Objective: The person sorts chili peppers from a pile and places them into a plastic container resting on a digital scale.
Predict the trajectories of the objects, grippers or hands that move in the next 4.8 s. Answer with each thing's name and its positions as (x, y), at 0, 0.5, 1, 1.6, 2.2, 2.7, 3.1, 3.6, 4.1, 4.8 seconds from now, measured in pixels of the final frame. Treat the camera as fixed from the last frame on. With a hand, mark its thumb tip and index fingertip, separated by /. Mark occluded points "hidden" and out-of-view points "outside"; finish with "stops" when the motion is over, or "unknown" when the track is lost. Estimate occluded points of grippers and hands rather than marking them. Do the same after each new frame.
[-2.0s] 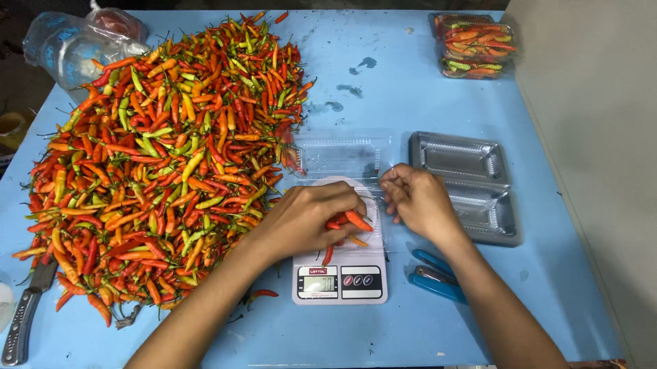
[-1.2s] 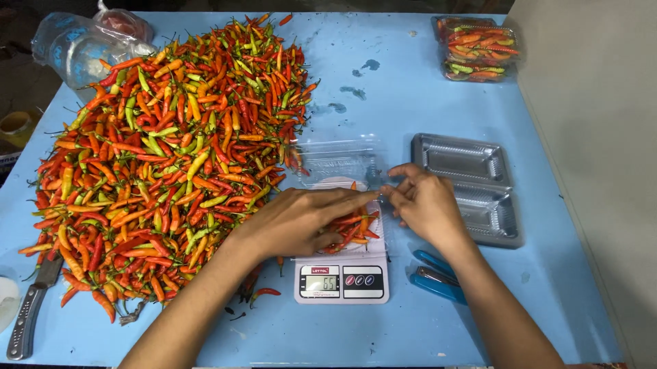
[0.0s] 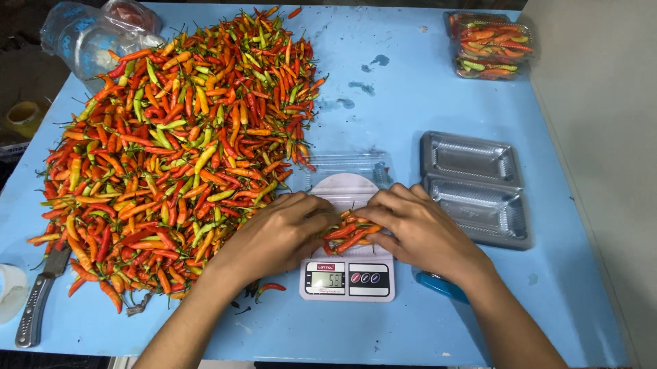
handful of mixed chili peppers: (347, 233) (347, 218) (347, 217) (344, 212) (344, 212) (344, 212) (344, 212) (348, 212) (347, 213) (342, 212)
left hand: (322, 242)/(330, 229) (327, 235)/(333, 207) (329, 221)/(339, 204) (281, 167)/(280, 171) (285, 190)/(281, 178) (295, 197)/(298, 196) (283, 181)/(287, 180) (336, 223)/(334, 198) (330, 207)/(338, 192) (329, 206)/(331, 190)
right hand: (370, 237)/(362, 218) (373, 227)/(364, 203) (359, 221)/(360, 205) (442, 157)/(436, 153) (420, 187)/(417, 181) (385, 228)/(388, 224) (389, 220)/(391, 218) (373, 224)/(365, 197) (365, 208)/(370, 209) (359, 222)/(363, 219)

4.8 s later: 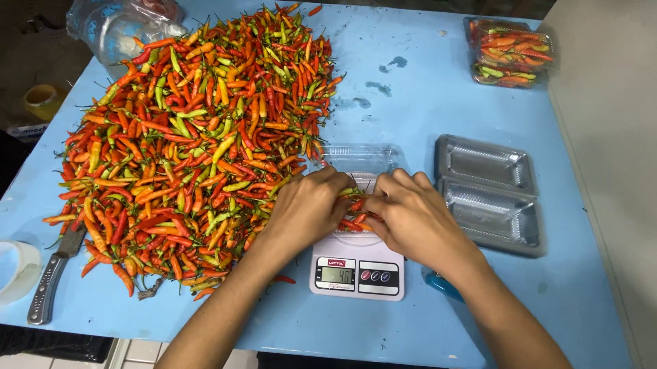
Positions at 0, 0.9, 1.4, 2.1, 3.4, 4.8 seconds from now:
withered green chili pepper: hidden hidden (557, 279) (535, 288) stops
left hand: (344, 203)/(347, 187) (346, 204)/(350, 185) (347, 202)/(353, 191) (348, 195)/(358, 190) (334, 186)/(345, 175) (341, 206)/(340, 202)
right hand: (372, 221)/(377, 218) (375, 207)/(379, 208) (585, 301)/(586, 299) (413, 218)/(405, 204) (410, 180)/(411, 171) (389, 193)/(386, 185)

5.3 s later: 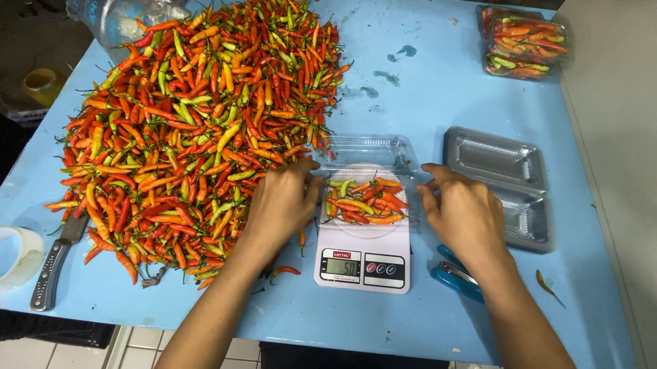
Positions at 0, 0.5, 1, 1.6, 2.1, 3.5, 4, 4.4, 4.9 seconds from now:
small bunch of red, orange and green chilies: hidden hidden hidden hidden (197, 162) (409, 189) (406, 203) (394, 171) (350, 185)
small bunch of red and orange chilies: hidden hidden hidden hidden (172, 177) (223, 151) stops
left hand: (318, 180)/(319, 170) (299, 168)/(304, 157) (214, 181)/(185, 142) (198, 196)/(185, 168) (191, 189)/(185, 179) (232, 157)/(227, 141) (231, 157)/(227, 144) stops
right hand: (427, 191)/(424, 171) (423, 184)/(424, 169) (332, 194)/(328, 181) (211, 177)/(191, 154) (217, 172)/(202, 169) (409, 183)/(401, 178) (400, 184)/(395, 184) (396, 155)/(394, 154) (364, 179)/(359, 179)

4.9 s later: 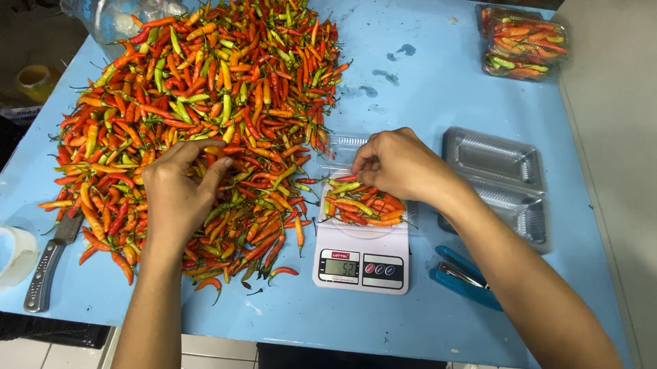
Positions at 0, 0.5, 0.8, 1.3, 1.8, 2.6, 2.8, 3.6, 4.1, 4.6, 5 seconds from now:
small bunch of red and orange chilies: (219, 152) (221, 152) (233, 152) (275, 146) (299, 151) (366, 177) (367, 179) (378, 178) (385, 176) (369, 184) (362, 198)
left hand: (228, 158)/(223, 146) (230, 160)/(225, 146) (242, 160)/(234, 139) (285, 160)/(286, 146) (309, 167)/(301, 146) (350, 179)/(356, 165) (355, 186)/(358, 177) (355, 188)/(359, 176) (351, 163)/(349, 156) (353, 192)/(346, 191) (368, 154)/(372, 163)
right hand: (363, 178)/(359, 177) (332, 175)/(323, 173) (341, 167)/(331, 156) (281, 165)/(281, 134) (305, 152)/(309, 142) (384, 181)/(384, 172) (387, 182)/(383, 172) (397, 186)/(391, 179) (403, 183)/(394, 171) (378, 218)/(379, 212) (359, 206)/(359, 181)

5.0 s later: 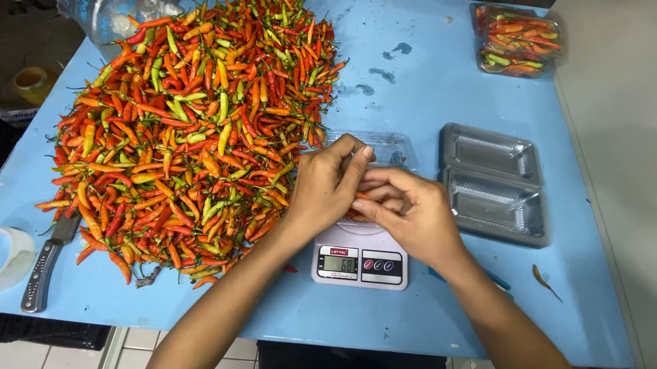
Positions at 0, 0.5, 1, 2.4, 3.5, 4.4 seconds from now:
small bunch of red and orange chilies: (361, 195) (368, 184) (370, 181) (358, 180) stops
left hand: (367, 152)/(370, 161) (355, 168)/(357, 158) (353, 176)/(360, 167) (327, 213)/(330, 205) (322, 168)/(300, 189) (344, 200)/(344, 191)
right hand: (358, 203)/(358, 178) (380, 194)/(384, 187) (393, 190)/(389, 179) (372, 197)/(365, 191) (450, 152)/(450, 161) (405, 187)/(401, 175)

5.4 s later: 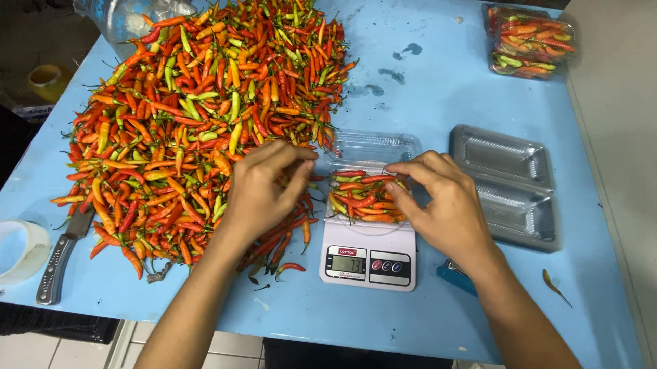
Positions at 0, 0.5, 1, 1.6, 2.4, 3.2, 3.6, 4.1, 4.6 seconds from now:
few green and orange chilies: hidden hidden (204, 104) (198, 99) (245, 128) (393, 175) (371, 188) (370, 199) (367, 199)
left hand: (313, 164)/(320, 159) (220, 122)/(220, 80) (204, 107)/(213, 92) (207, 111)/(201, 93) (245, 136)/(251, 127) (372, 194)/(394, 187) (369, 184)/(377, 176) stops
right hand: (394, 187)/(389, 171) (304, 260)/(298, 242) (391, 249)/(381, 239) (437, 203)/(430, 196) (423, 196)/(417, 190) (407, 174)/(406, 158) (429, 202)/(430, 193) (421, 219)/(420, 210) (379, 228)/(388, 215)

